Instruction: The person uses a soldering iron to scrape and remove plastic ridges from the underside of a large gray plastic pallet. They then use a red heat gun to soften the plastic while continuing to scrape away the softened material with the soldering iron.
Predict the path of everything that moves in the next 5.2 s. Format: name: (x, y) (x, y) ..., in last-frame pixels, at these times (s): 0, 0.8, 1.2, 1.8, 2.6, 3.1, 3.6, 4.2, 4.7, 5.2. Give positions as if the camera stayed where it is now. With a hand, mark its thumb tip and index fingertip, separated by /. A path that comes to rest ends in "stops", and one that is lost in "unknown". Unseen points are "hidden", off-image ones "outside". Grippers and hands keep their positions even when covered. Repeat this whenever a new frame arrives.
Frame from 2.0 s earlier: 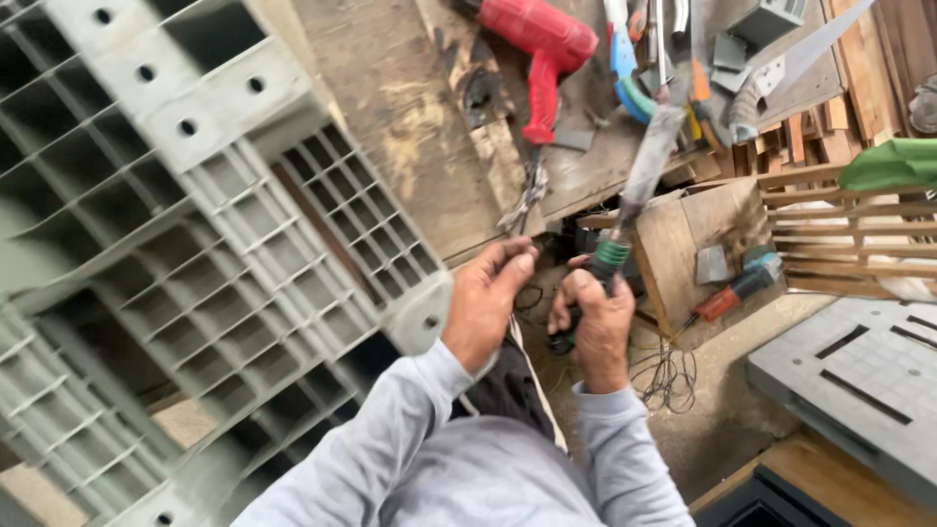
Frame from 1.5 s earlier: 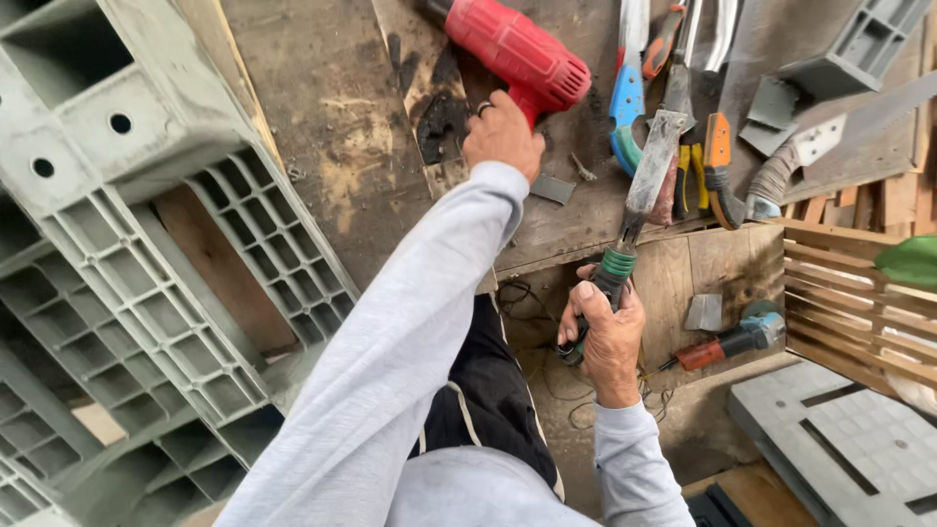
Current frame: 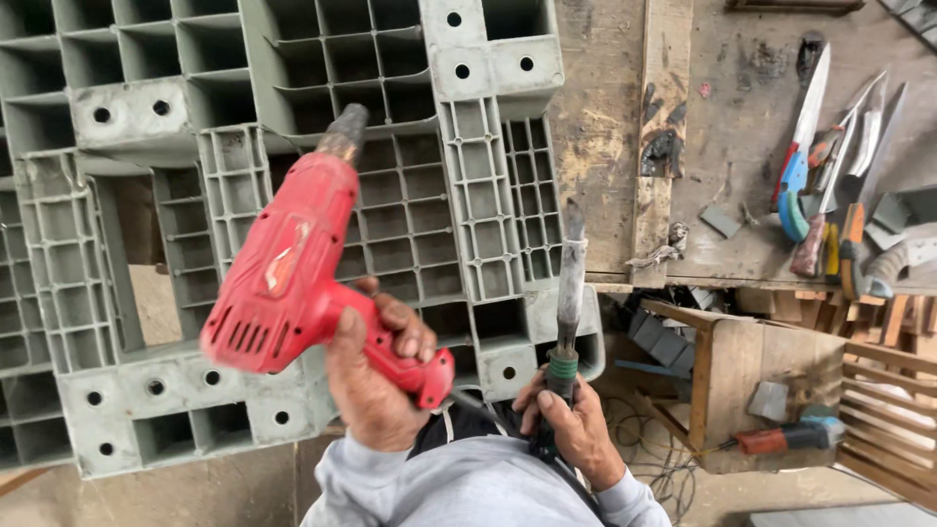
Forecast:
red heat gun: (300, 278) (42, 417) outside outside outside (1, 172) (35, 167) (3, 145) outside (25, 102)
green-handled soldering iron: (567, 337) (545, 237) (527, 234) (526, 237) (480, 248) (465, 226) (465, 226) (525, 229) (466, 151) (389, 50)
left hand: (348, 317)/(370, 286) (215, 410)/(234, 359) (114, 287)/(158, 267) (108, 237)/(157, 236) (128, 240)/(176, 238) (158, 246)/(202, 241) (176, 221)/(217, 238) (145, 202)/(194, 225) (157, 191)/(174, 240) (144, 167)/(174, 200)
right hand: (548, 392)/(539, 380) (524, 289)/(523, 281) (503, 280)/(511, 267) (497, 278)/(509, 270) (468, 293)/(481, 281) (462, 276)/(463, 257) (462, 276)/(463, 257) (531, 285)/(533, 270) (457, 139)/(470, 114) (399, 113)/(416, 89)

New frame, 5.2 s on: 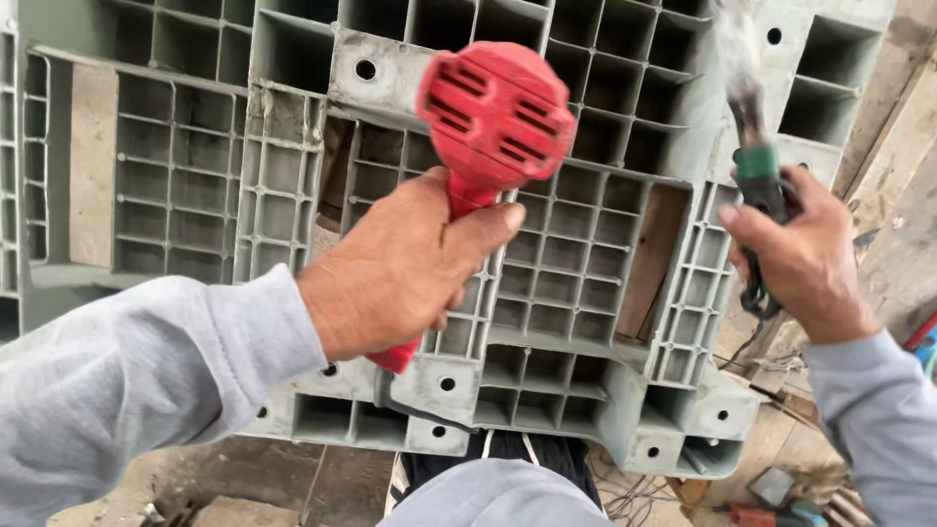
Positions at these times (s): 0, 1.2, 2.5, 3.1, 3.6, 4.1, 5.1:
red heat gun: (490, 129) (429, 79) (405, 139) (413, 131) (405, 132) (392, 161) (392, 186)
green-handled soldering iron: (751, 132) (723, 237) (647, 227) (606, 276) (660, 263) (666, 212) (633, 113)
left hand: (511, 213)/(489, 234) (401, 114)/(436, 165) (408, 199)/(432, 223) (424, 205)/(436, 233) (418, 205)/(436, 227) (418, 232)/(419, 282) (406, 254)/(427, 277)
right hand: (726, 211)/(739, 180) (683, 284)/(696, 257) (616, 298)/(627, 253) (602, 327)/(596, 297) (679, 318)/(673, 275) (716, 263)/(698, 218) (687, 109)/(655, 84)

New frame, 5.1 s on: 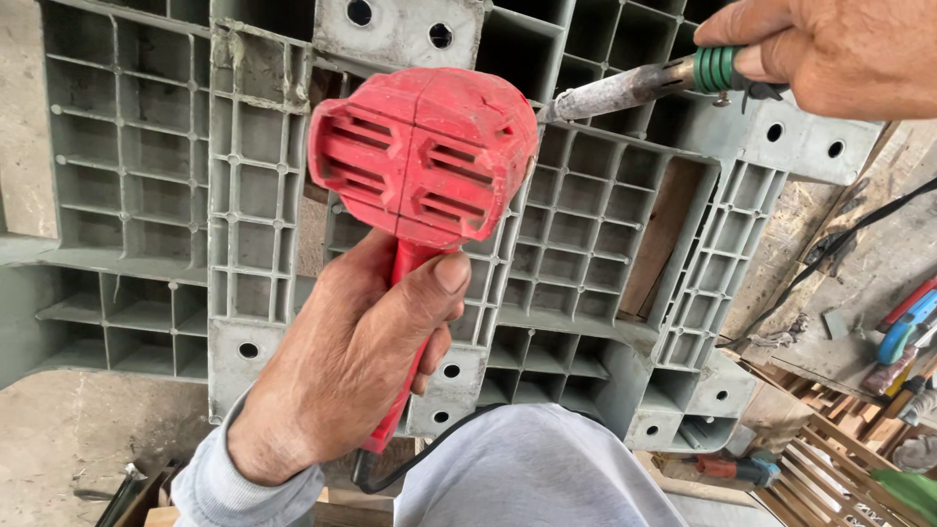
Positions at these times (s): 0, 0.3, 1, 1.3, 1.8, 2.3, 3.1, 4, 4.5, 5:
red heat gun: (425, 168) (407, 163) (399, 155) (394, 146) (386, 140) (388, 133) (422, 135) (404, 134) (411, 138) (398, 142)
green-handled soldering iron: (682, 75) (678, 78) (653, 90) (640, 87) (634, 94) (662, 101) (627, 176) (651, 173) (658, 155) (663, 127)
left hand: (449, 260)/(460, 275) (432, 256)/(449, 267) (425, 251)/(448, 259) (422, 241)/(440, 256) (412, 235)/(432, 252) (413, 228)/(434, 249) (470, 226)/(466, 260) (454, 222)/(461, 235) (459, 223)/(457, 270) (447, 227)/(447, 250)
right hand: (750, 73)/(712, 39) (762, 84)/(720, 53) (784, 95)/(806, 46) (798, 104)/(844, 89) (778, 90)/(812, 68) (748, 122)/(743, 97) (661, 218)/(654, 170) (682, 216)/(676, 162) (724, 230)/(688, 167) (727, 187)/(690, 123)

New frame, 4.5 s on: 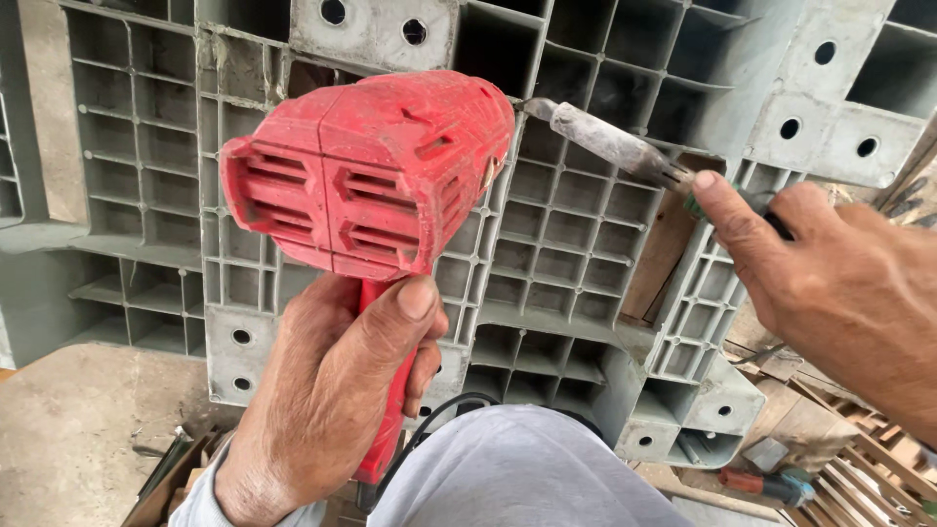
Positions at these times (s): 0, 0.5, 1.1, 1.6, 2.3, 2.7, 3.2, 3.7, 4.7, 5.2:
red heat gun: (375, 183) (356, 190) (351, 184) (322, 190) (291, 192) (336, 191) (317, 183) (294, 180) (334, 203) (330, 193)
green-handled soldering iron: (675, 177) (678, 151) (661, 136) (679, 145) (636, 196) (584, 269) (512, 275) (488, 269) (463, 288) (478, 289)
left hand: (417, 283)/(432, 317) (398, 293)/(421, 295) (385, 291)/(411, 297) (354, 295)/(393, 299) (331, 292)/(380, 287) (366, 294)/(397, 316) (351, 292)/(382, 283) (324, 295)/(368, 281) (347, 314)/(394, 302) (353, 303)/(387, 300)
right hand: (750, 264)/(709, 193) (751, 220)/(708, 148) (721, 199)/(700, 119) (737, 193)/(701, 133) (706, 268)/(694, 196) (629, 356)/(594, 305) (564, 374)/(513, 321) (456, 403)/(466, 341) (428, 384)/(432, 358) (453, 389)/(458, 361)

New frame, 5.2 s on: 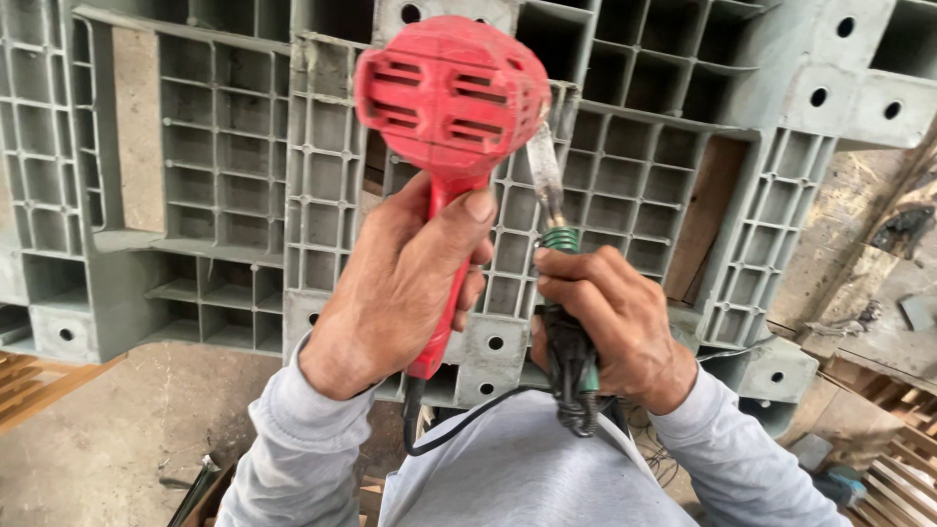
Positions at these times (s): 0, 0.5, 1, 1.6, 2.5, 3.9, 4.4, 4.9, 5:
red heat gun: (454, 111) (455, 102) (471, 87) (493, 61) (522, 49) (562, 47) (578, 61) (567, 41) (565, 40)
green-handled soldering iron: (556, 220) (554, 221) (555, 229) (557, 214) (547, 208) (543, 197) (549, 207) (553, 215) (553, 215)
left hand: (480, 198)/(490, 218) (489, 192)/(496, 207) (501, 181)/(500, 208) (518, 152)/(513, 184) (536, 136)/(523, 161) (559, 108)/(528, 162) (576, 71)/(549, 122) (566, 76)/(532, 149) (555, 76)/(518, 152)
right hand: (538, 318)/(545, 284) (527, 329)/(528, 286) (531, 338)/(528, 301) (540, 327)/(524, 286) (520, 301)/(510, 269) (498, 298)/(497, 251) (487, 302)/(507, 261) (512, 325)/(526, 280) (521, 328)/(528, 281)

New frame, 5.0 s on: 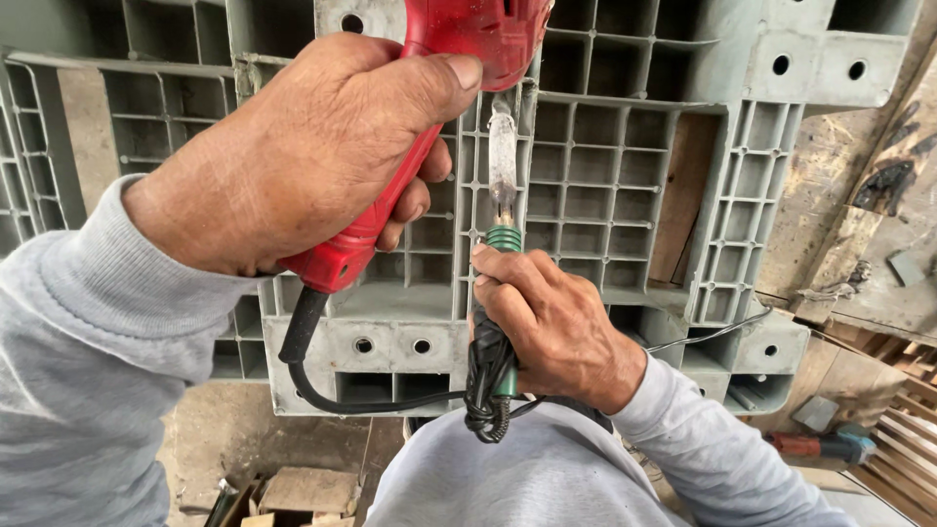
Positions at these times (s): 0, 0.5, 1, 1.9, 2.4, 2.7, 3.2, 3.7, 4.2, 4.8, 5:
red heat gun: (468, 38) (450, 29) (423, 27) (450, 39) (444, 40) (455, 44) (464, 37) (470, 33) (463, 34) (467, 37) (459, 37)
green-handled soldering iron: (504, 217) (513, 189) (522, 217) (505, 202) (507, 213) (504, 211) (507, 205) (501, 196) (494, 193) (500, 206) (514, 205)
left hand: (461, 77)/(444, 159) (453, 73)/(446, 143) (428, 69)/(429, 147) (455, 100)/(446, 169) (447, 85)/(438, 170) (455, 87)/(442, 178) stops
right hand: (485, 336)/(484, 288) (516, 318)/(520, 267) (524, 348)/(521, 304) (517, 330)/(496, 288) (509, 334)/(486, 299) (505, 337)/(486, 298) (505, 325)/(477, 293) (492, 313)/(462, 270) (457, 298)/(451, 258) (463, 319)/(473, 276) (488, 328)/(489, 279)

